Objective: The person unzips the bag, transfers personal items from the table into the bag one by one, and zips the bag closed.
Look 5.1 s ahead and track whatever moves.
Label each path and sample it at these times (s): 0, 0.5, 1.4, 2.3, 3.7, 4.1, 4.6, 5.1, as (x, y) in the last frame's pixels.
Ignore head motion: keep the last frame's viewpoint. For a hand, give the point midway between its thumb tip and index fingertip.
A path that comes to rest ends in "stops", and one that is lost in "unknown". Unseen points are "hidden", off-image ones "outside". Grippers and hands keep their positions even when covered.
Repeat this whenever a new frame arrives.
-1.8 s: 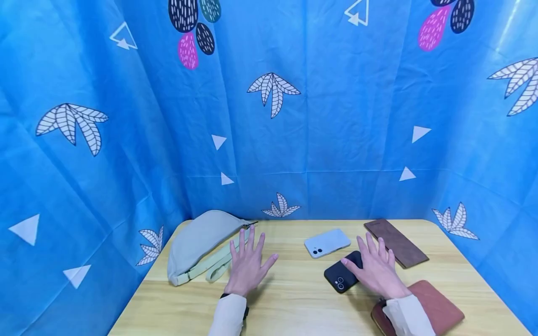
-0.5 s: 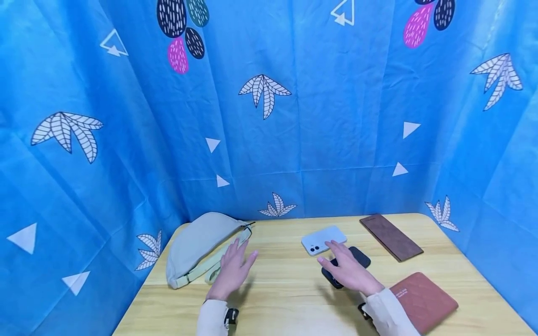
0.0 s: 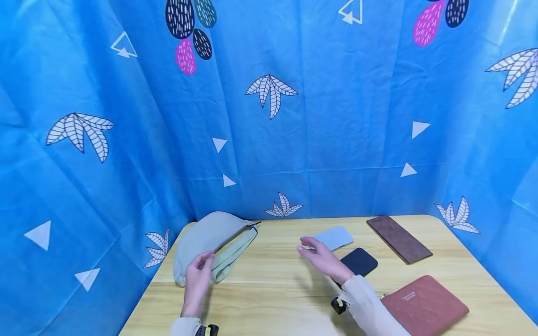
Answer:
pale grey-green belt bag: (207, 241) (207, 241) (206, 243) (208, 243) (219, 249) (220, 248) (226, 250) (238, 251)
left hand: (209, 254) (179, 266) (166, 276) (167, 275) (177, 277) (177, 276) (181, 275) (191, 277)
right hand: (296, 244) (280, 235) (260, 230) (255, 229) (270, 239) (267, 235) (273, 240) (287, 245)

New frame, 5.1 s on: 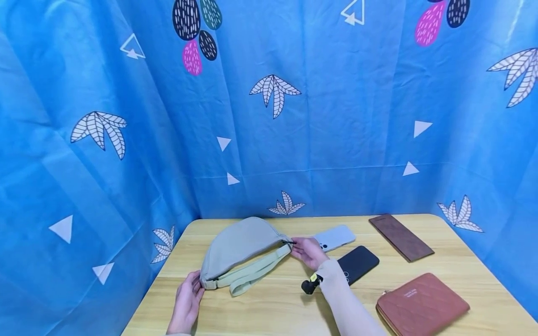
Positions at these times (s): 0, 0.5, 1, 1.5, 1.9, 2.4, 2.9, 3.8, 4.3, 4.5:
left hand: (197, 270) (242, 244) (269, 246) (272, 248) (275, 248) (275, 248) stops

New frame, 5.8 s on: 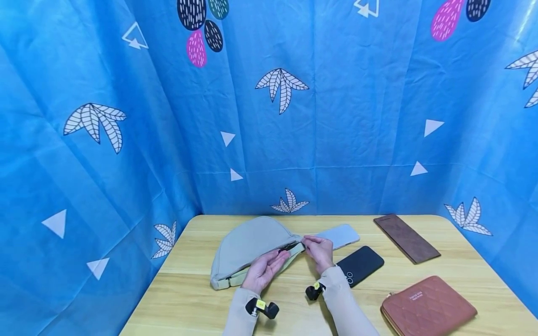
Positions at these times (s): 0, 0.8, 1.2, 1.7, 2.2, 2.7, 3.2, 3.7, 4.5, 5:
left hand: (275, 253) (273, 256) (271, 258) (268, 259) (264, 261) (263, 261) (258, 264) (255, 265) (246, 266) (243, 266)

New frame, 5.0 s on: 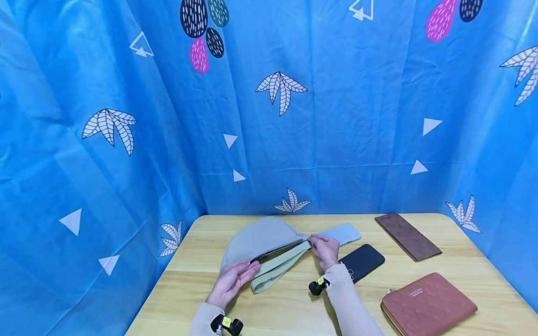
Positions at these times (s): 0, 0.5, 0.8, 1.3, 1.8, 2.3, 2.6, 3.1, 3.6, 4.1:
left hand: (245, 264) (238, 265) (234, 266) (230, 267) (224, 269) (219, 270) (218, 269) (208, 273) (212, 278) (219, 266)

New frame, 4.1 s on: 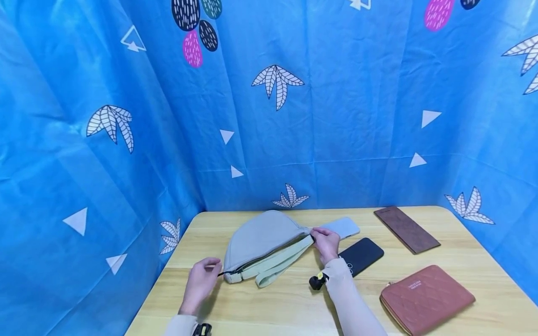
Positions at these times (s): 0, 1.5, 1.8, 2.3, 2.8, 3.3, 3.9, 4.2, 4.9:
left hand: (218, 263) (253, 254) (250, 250) stops
right hand: (309, 230) (264, 260) (264, 274) (267, 276) (266, 272) (271, 258) (331, 256) (358, 256) (422, 270)

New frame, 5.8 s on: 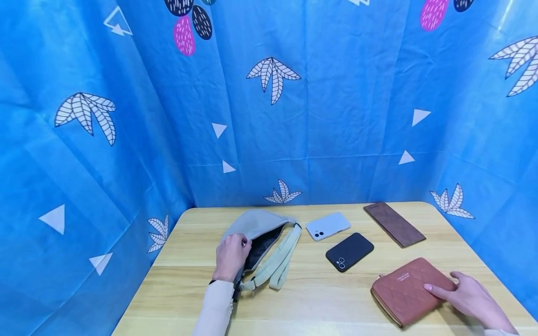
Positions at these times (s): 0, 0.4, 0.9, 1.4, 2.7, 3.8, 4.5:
reddish-brown quilted zip wallet: (413, 291) (413, 291) (411, 288) (408, 284) (406, 283) (398, 276) (381, 270)
right hand: (440, 283) (435, 291) (437, 277) (435, 282) (433, 282) (423, 275) (406, 267)

